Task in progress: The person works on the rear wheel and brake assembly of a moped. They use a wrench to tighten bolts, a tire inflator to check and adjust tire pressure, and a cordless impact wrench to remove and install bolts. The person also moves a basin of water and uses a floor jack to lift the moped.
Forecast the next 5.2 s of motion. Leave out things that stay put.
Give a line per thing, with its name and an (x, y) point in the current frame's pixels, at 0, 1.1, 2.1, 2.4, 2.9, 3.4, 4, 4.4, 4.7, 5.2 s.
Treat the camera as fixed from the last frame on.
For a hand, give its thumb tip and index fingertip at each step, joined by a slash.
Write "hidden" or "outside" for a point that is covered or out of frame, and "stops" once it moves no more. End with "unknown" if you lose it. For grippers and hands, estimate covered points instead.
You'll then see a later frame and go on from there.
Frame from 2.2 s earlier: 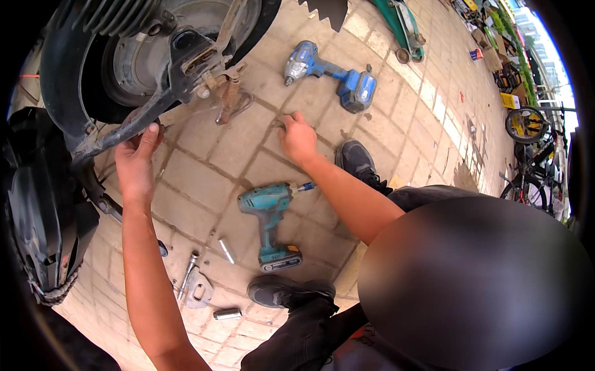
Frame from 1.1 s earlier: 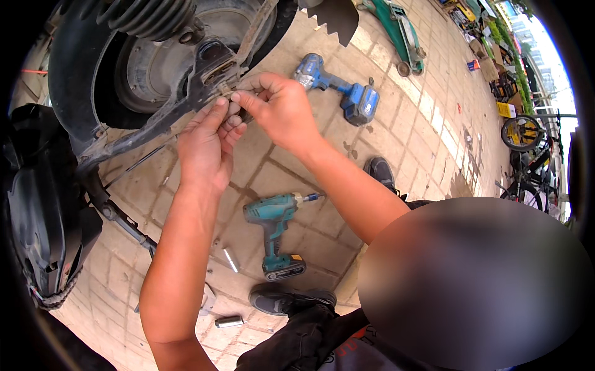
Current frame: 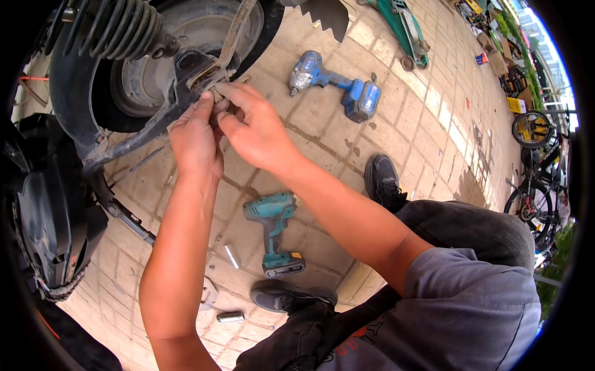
blue cordless impact wrench: (331, 81) (331, 81) (331, 81) (328, 79) (358, 112) stops
metal axle nut: hidden hidden hidden hidden (335, 20) (331, 41) (321, 93) (234, 111) (236, 110) (227, 94)
left hand: (206, 92)/(217, 90) (188, 305)/(185, 302) (280, 224)/(274, 192) (260, 249)/(247, 223) (242, 262)/(234, 247) (259, 306)/(260, 303) (310, 294)/(307, 290) (222, 274)/(220, 271) (245, 282)/(244, 278) (225, 299)/(225, 296)
right hand: (226, 113)/(218, 93) (241, 276)/(239, 275) (397, 118)/(401, 109) (339, 93)/(341, 76) (348, 125)/(352, 111) (327, 33)/(321, 22) (315, 111)/(312, 97) (217, 116)/(229, 108) (220, 108)/(232, 102) (240, 80)/(234, 88)

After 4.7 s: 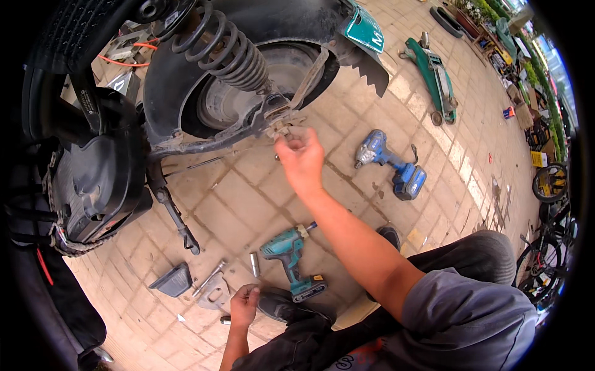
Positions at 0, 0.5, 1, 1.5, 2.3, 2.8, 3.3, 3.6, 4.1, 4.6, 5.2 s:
blue cordless impact wrench: (390, 161) (390, 161) (390, 161) (390, 161) (390, 161) (390, 161) (390, 161) (390, 161) (390, 161) (394, 160) (345, 207)
large chrome deep socket: (226, 320) (230, 321) (233, 323) (235, 305) (241, 294) (240, 292) (241, 294) (241, 294) (241, 292) (255, 252) (256, 202)
metal axle nut: (294, 141) (288, 124) (275, 132) (281, 129) (282, 131) (283, 131) (279, 128) (281, 129) (280, 129) (271, 129) (271, 129)
left hand: (258, 289)/(258, 287) (233, 302)/(233, 301) (228, 316)/(231, 324) (232, 302)/(229, 300) (240, 291)/(236, 290) (239, 289)/(235, 289) (240, 290)/(235, 290) (240, 289)/(235, 291) (239, 288)/(236, 287) (245, 250)/(248, 245) (253, 182)/(253, 189)
right hand: (279, 136)/(288, 133) (297, 117)/(290, 122) (269, 134)/(276, 140) (282, 124)/(275, 139) (275, 132)/(281, 143) (275, 136)/(288, 138) (278, 128)/(277, 141) (273, 134)/(285, 136) (287, 124)/(267, 141) (385, 162)/(390, 154) (339, 229)/(329, 205)

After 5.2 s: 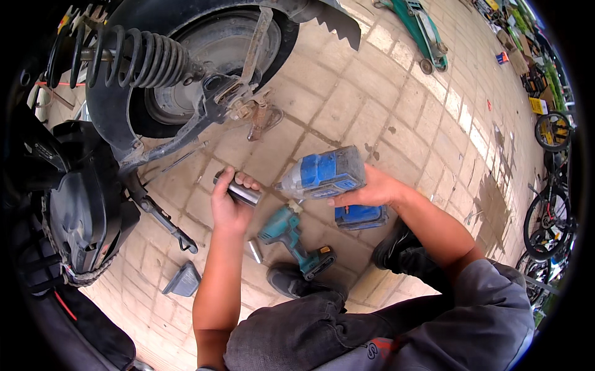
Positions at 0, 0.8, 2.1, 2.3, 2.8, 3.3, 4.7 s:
blue cordless impact wrench: (335, 183) (319, 212) (302, 207) (301, 210) (290, 208) (287, 206) (282, 194)
large chrome deep socket: (239, 190) (254, 242) (272, 134) (271, 133) (262, 132) (260, 127) (255, 121)
left hand: (233, 168)/(235, 176) (263, 254)/(270, 243) (260, 120)/(257, 132) (263, 119)/(263, 124) (255, 122)/(255, 129) (283, 150)/(283, 158) (303, 163)/(287, 157)
right hand: (333, 206)/(319, 179) (330, 225)/(306, 206) (280, 217)/(278, 197) (280, 215)/(275, 196) (269, 211)/(266, 194) (267, 207)/(263, 192) (267, 201)/(267, 183)

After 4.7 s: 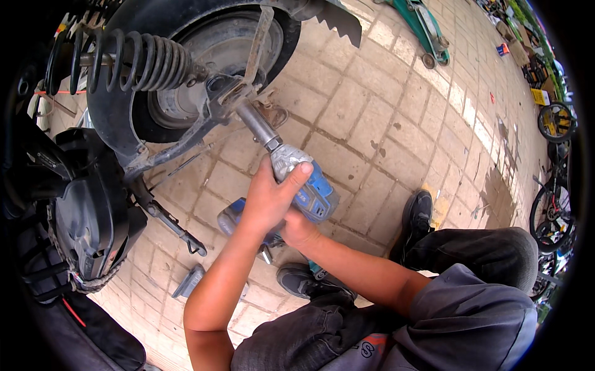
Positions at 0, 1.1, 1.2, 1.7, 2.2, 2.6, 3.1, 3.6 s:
blue cordless impact wrench: (288, 197) (309, 211) (312, 214) (305, 224) (288, 237) (296, 236) (298, 224) (292, 255)
large chrome deep socket: (258, 124) (260, 191) (266, 229) (260, 298) (305, 311) hidden hidden hidden
long steel socket extension bar: (224, 277) (224, 277) (224, 277) (224, 277) (224, 262) (246, 264) (281, 263) (240, 200)
left hand: (308, 164)/(291, 159) (269, 219)/(247, 178) (270, 243)/(254, 203) (260, 283)/(252, 284) (228, 261)/(221, 256) (244, 268)/(236, 256) (256, 269)/(251, 257) (173, 188)/(196, 177)
right hand: (273, 204)/(272, 186) (303, 224)/(297, 214) (315, 237)/(301, 225) (304, 238)/(295, 232) (286, 251)/(283, 246) (299, 254)/(295, 251) (316, 242)/(301, 233) (301, 267)/(290, 248)

